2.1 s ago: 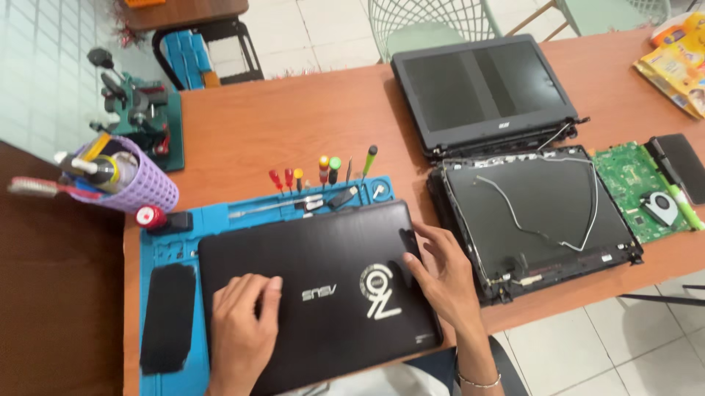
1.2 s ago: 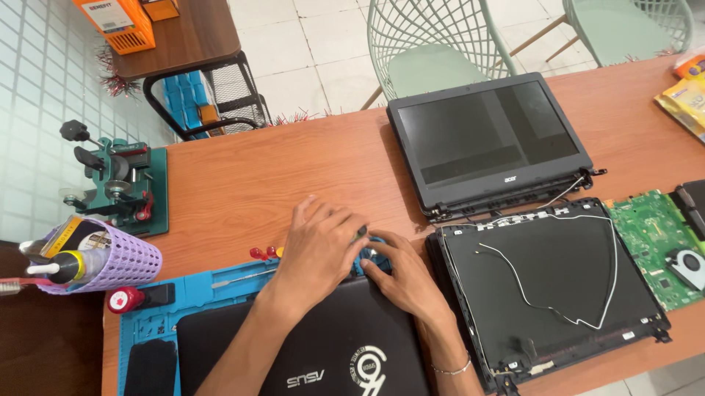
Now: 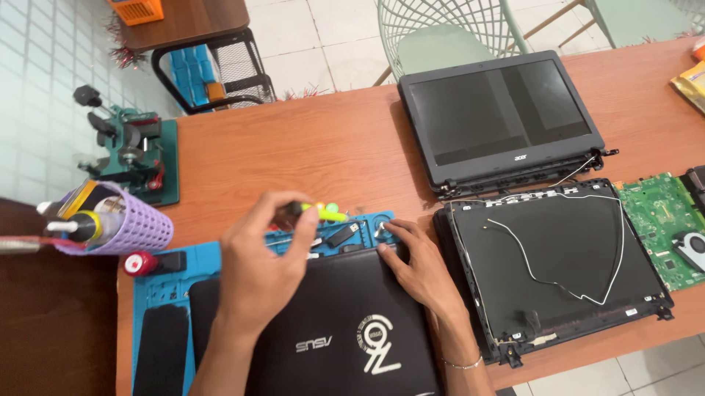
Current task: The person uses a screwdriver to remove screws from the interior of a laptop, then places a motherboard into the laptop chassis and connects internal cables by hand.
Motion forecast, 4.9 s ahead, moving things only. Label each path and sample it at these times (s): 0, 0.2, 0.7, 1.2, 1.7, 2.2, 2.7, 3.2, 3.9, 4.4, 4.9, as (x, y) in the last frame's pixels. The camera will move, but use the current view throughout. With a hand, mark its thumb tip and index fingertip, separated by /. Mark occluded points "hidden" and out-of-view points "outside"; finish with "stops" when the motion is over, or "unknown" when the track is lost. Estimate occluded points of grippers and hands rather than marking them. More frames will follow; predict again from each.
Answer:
lime green screwdriver: (325, 213) (274, 250) (195, 347) (181, 375) (177, 386) (190, 384) (172, 377) (114, 392) (124, 367) (100, 367) (49, 345)
black ASUS laptop display lid: (314, 339) (323, 344) (322, 350) (328, 343) (322, 356) (318, 363) (320, 374) (305, 380) (308, 340) (297, 313) (280, 295)
left hand: (310, 215)/(304, 206) (251, 269)/(247, 255) (172, 378)/(202, 367) outside outside outside/(202, 383) outside/(185, 392) outside (143, 376)/(150, 357) (113, 367)/(128, 355) (67, 351)/(85, 343)
right hand: (382, 247)/(387, 225) (389, 267)/(398, 235) (424, 310)/(421, 276) (437, 325)/(420, 304) (436, 329)/(420, 310) (430, 341)/(422, 321) (428, 353)/(430, 334) (440, 344)/(439, 325) (437, 308)/(441, 295) (443, 293)/(447, 271) (466, 284)/(463, 251)

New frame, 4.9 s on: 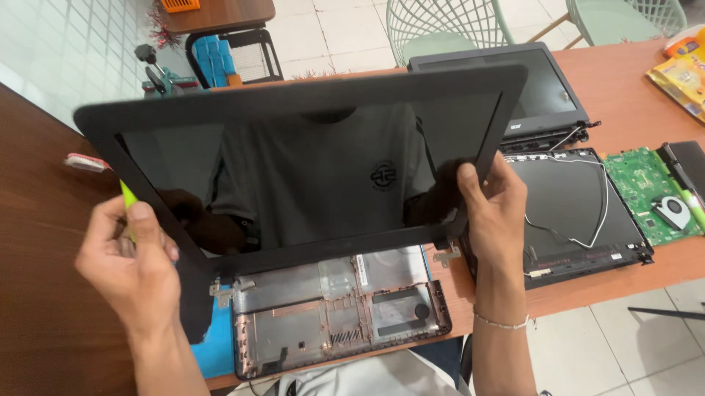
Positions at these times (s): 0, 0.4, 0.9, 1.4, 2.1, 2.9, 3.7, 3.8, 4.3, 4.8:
lime green screwdriver: (128, 196) (100, 171) (158, 178) (174, 183) (177, 178) (195, 191) (187, 196) stops
black ASUS laptop display lid: (314, 171) (299, 156) (310, 163) (306, 166) (311, 160) (322, 170) (305, 171) (303, 171) (295, 160) (295, 157)
left hand: (142, 201)/(152, 204) (110, 174)/(123, 186) (169, 181)/(178, 189) (183, 180)/(186, 181) (185, 175)/(188, 174) (205, 189)/(204, 187) (198, 194)/(194, 194) (195, 194)/(193, 195) (198, 192)/(193, 187) (198, 188)/(195, 192)
right hand: (460, 166)/(458, 151) (462, 130)/(453, 120) (436, 152)/(436, 130) (414, 160)/(417, 137) (413, 156)/(420, 137) (400, 183)/(416, 157) (399, 178)/(404, 158) (399, 180)/(399, 175) (393, 180)/(395, 169) (392, 202)/(404, 157)

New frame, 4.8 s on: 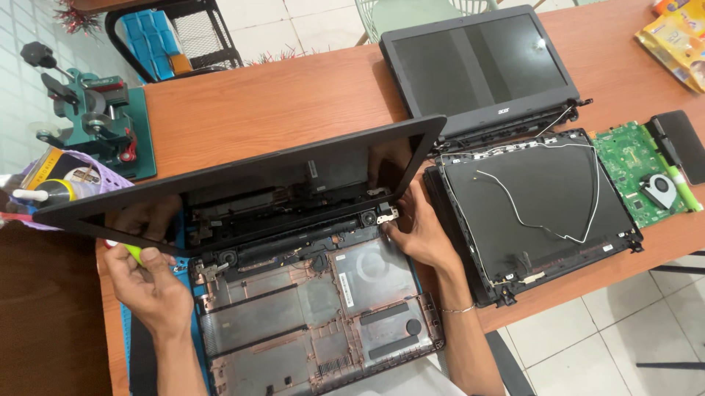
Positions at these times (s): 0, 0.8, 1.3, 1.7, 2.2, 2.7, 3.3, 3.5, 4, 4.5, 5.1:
lime green screwdriver: (133, 252) (132, 254) (132, 259) (131, 265) (132, 260) (134, 254) (135, 252) (143, 246) (163, 243) (168, 267) (185, 272)
black ASUS laptop display lid: (264, 189) (263, 190) (265, 200) (265, 216) (266, 198) (263, 191) (266, 189) (282, 185) (299, 181) (309, 182) (313, 183)
left hand: (148, 245)/(147, 246) (147, 244)/(145, 243) (148, 248)/(145, 254) (148, 256)/(141, 249) (148, 251)/(146, 256) (148, 248)/(142, 243) (151, 247)/(147, 244) (157, 241)/(148, 233) (175, 241)/(168, 229) (205, 269)/(183, 253) (214, 273)/(196, 266)
right hand: (384, 227)/(394, 175) (392, 223)/(394, 183) (395, 213)/(396, 178) (395, 212)/(392, 185) (392, 213)/(394, 172) (392, 215)/(388, 184) (390, 225)/(388, 187) (387, 222)/(389, 183) (384, 205)/(393, 168) stops

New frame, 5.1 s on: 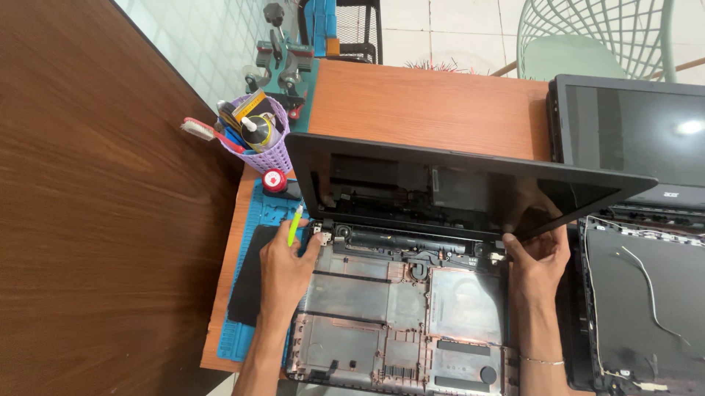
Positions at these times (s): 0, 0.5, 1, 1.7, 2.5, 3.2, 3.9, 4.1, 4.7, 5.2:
lime green screwdriver: (295, 225) (277, 226) (279, 203) (278, 211) (299, 279) (308, 275) (305, 276) (287, 266) (258, 240) (273, 213)
black ASUS laptop display lid: (443, 189) (440, 188) (447, 185) (447, 195) (443, 189) (454, 187) (460, 197) (459, 193) (452, 189) (450, 184)
left hand: (320, 237)/(305, 224) (307, 218)/(299, 200) (308, 195)/(301, 184) (308, 199)/(300, 187) (305, 274)/(303, 267) (315, 272)/(310, 269) (316, 272)/(309, 268) (291, 266)/(296, 262) (261, 237)/(262, 230) (276, 211)/(278, 207)
right hand: (502, 237)/(532, 203) (499, 237)/(528, 203) (517, 227)/(571, 207) (425, 182)/(437, 155) (425, 175)/(439, 148) (438, 174)/(456, 153) (440, 179)/(456, 155) (437, 176)/(454, 157) (436, 179)/(458, 155) (440, 181)/(459, 155)

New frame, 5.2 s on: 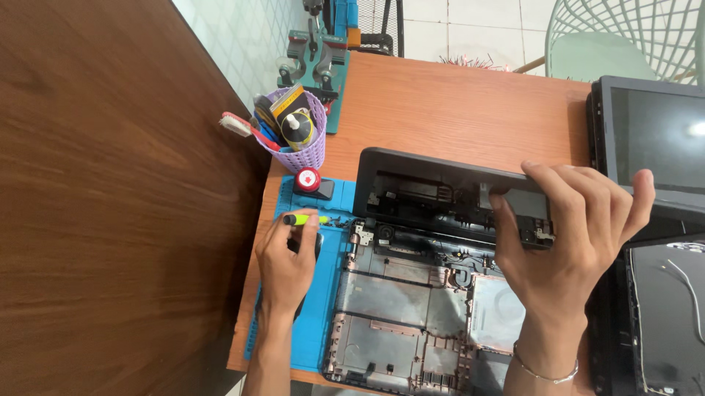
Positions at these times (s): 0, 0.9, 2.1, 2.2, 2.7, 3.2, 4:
lime green screwdriver: (311, 220) (299, 231) (405, 259) (405, 258) (400, 255) (398, 252) (389, 257)
black ASUS laptop display lid: (512, 204) (517, 207) (516, 223) (517, 224) (520, 228) stops
left hand: (314, 218)/(315, 214) (301, 230)/(302, 221) (393, 264)/(401, 251) (391, 263)/(400, 250) (383, 259)/(392, 246) (383, 254)/(392, 241) (378, 261)/(383, 250)
right hand: (498, 199)/(526, 174) (495, 194)/(528, 169) (479, 275)/(496, 255) (482, 272)/(495, 258) (484, 271)/(493, 257) (489, 273)/(492, 254) (485, 286)/(492, 256)

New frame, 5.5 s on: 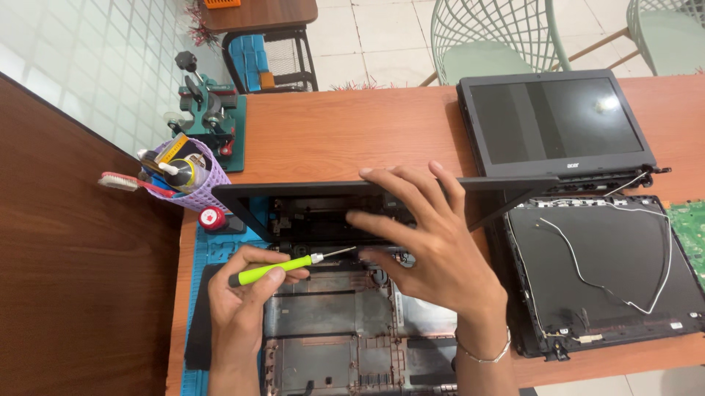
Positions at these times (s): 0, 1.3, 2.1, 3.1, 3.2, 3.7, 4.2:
lime green screwdriver: (287, 266) (422, 251) (446, 241) hidden hidden hidden hidden
black ASUS laptop display lid: (369, 209) (384, 191) (395, 183) (383, 185) stops
left hand: (278, 272)/(285, 260) (429, 256)/(423, 249) (452, 244)/(444, 236) (461, 248)/(464, 240) (463, 248)/(466, 240) (447, 250)/(446, 242) (454, 249)/(450, 243)
right hand: (364, 259)/(352, 219) (504, 178)/(526, 162) (505, 177)/(517, 157) (509, 182)/(502, 174) stops

